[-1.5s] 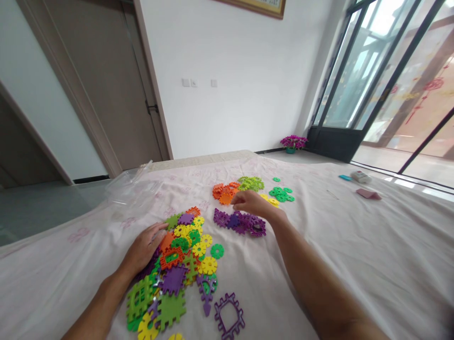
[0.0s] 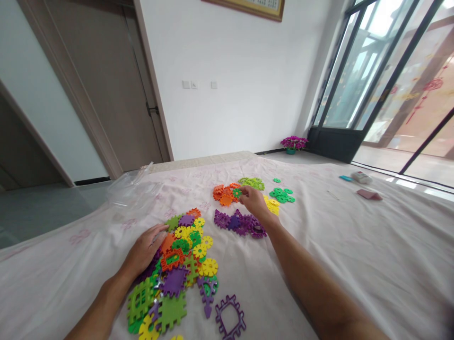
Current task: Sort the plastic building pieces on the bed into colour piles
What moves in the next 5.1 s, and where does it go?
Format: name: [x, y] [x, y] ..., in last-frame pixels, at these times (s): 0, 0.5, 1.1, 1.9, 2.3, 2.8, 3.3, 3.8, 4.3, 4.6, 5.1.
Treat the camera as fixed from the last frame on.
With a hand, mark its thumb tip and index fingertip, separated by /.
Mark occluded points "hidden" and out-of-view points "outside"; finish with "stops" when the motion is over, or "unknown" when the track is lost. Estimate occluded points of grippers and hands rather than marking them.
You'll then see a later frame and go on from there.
small green flower disc: [238, 193] [241, 196] [244, 201] stops
right hand: [243, 198]/[238, 194] [230, 207]/[222, 205] [218, 226]/[214, 226] [218, 228]/[215, 230] [218, 228]/[215, 230] [218, 229]/[213, 230] [218, 229]/[213, 230] [217, 228]/[213, 229] [215, 227]/[213, 230] [216, 225]/[214, 220] [218, 221]/[211, 220]

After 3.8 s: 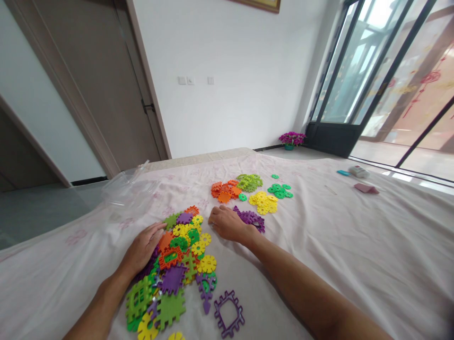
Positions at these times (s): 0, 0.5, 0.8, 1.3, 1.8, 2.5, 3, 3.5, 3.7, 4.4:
right hand: [216, 225]/[212, 226] [214, 224]/[211, 227] [215, 222]/[212, 217] [216, 218]/[210, 217] [216, 214]/[208, 214] [215, 224]/[209, 226] [215, 223]/[207, 224] [214, 221]/[207, 221] [214, 221]/[207, 221] [215, 220]/[206, 216]

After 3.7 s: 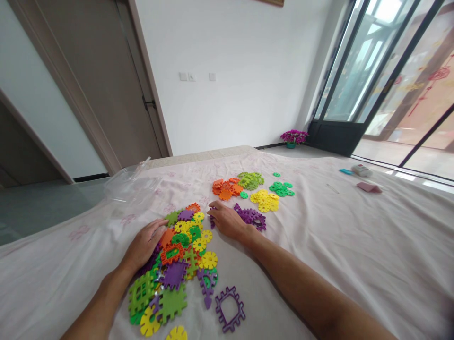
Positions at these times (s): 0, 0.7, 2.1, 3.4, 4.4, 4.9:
purple square frame piece: [230, 309] [230, 309] [230, 309] [230, 309] [230, 309] [221, 269]
heap of mixed-colour building pieces: [175, 263] [175, 263] [175, 263] [175, 263] [175, 263] [170, 255]
yellow flower disc: hidden hidden [207, 237] [220, 219] hidden hidden
left hand: [163, 228]/[168, 222] [164, 227]/[168, 222] [163, 228]/[168, 223] [159, 225]/[165, 225] [173, 228]/[178, 221] [227, 286]/[237, 263]
right hand: [215, 218]/[208, 218] [217, 217]/[207, 213] [248, 192]/[244, 190] [223, 217]/[220, 217] [226, 224]/[223, 226] [227, 219]/[226, 223]

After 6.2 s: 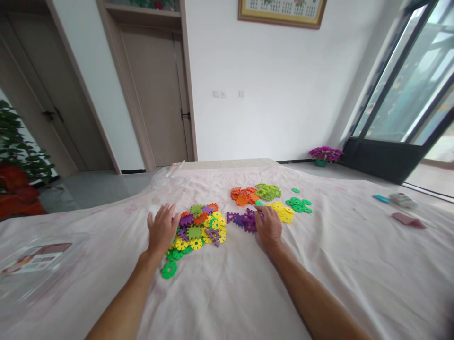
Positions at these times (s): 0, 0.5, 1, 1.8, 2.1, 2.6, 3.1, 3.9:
left hand: [177, 215]/[176, 206] [180, 222]/[182, 217] stops
right hand: [257, 212]/[255, 208] [222, 240]/[225, 234] [231, 228]/[233, 231] [249, 218]/[244, 214] [224, 233]/[220, 223] [217, 238]/[215, 231] [218, 234]/[215, 231] [271, 200]/[269, 198]

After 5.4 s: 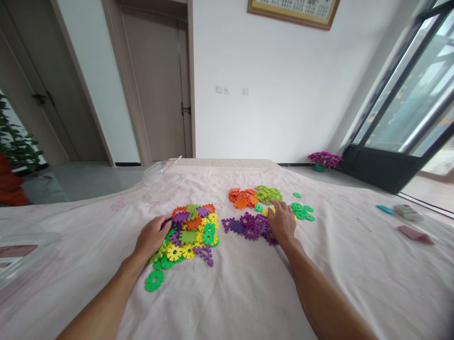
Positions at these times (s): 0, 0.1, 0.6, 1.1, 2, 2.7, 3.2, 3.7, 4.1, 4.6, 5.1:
green flower disc: [208, 238] [208, 238] [208, 238] [208, 238] [214, 241] [301, 208] hidden hidden hidden hidden hidden
right hand: [271, 208]/[270, 201] [266, 210]/[262, 207] [252, 216]/[248, 215] [217, 246]/[209, 229] [217, 243]/[212, 242] [301, 211]/[304, 204] [287, 212]/[284, 216] [263, 216]/[259, 213] [259, 215]/[256, 213] [275, 207]/[273, 203] [262, 208]/[258, 201]

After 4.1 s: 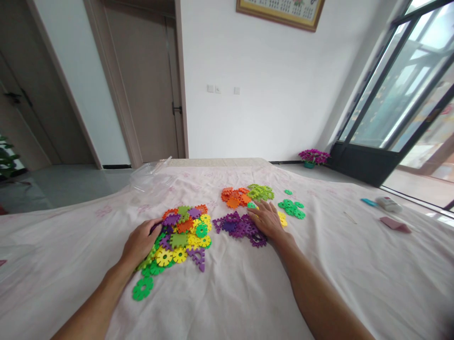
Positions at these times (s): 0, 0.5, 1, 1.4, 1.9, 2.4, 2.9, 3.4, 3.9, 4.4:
small green flower disc: [201, 230] [201, 230] [201, 230] [201, 230] [215, 226] [229, 222] [254, 207] [267, 215] stops
small yellow flower disc: hidden hidden hidden hidden hidden [222, 224] [216, 242] [216, 242] hidden hidden
left hand: [160, 225]/[162, 220] [159, 226]/[162, 221] [159, 226]/[162, 221] [160, 225]/[163, 221] [160, 225]/[163, 220] [161, 225]/[163, 221] [160, 225]/[163, 221] [161, 223]/[163, 221] [150, 218]/[154, 223] [144, 217]/[152, 222]
right hand: [250, 213]/[248, 211] [266, 205]/[265, 201] [254, 206]/[249, 200] [211, 241]/[203, 227] [206, 247]/[205, 244] [227, 223]/[226, 223] [257, 203]/[255, 202] [216, 234]/[211, 231] [204, 257]/[202, 245] [205, 243]/[209, 244]

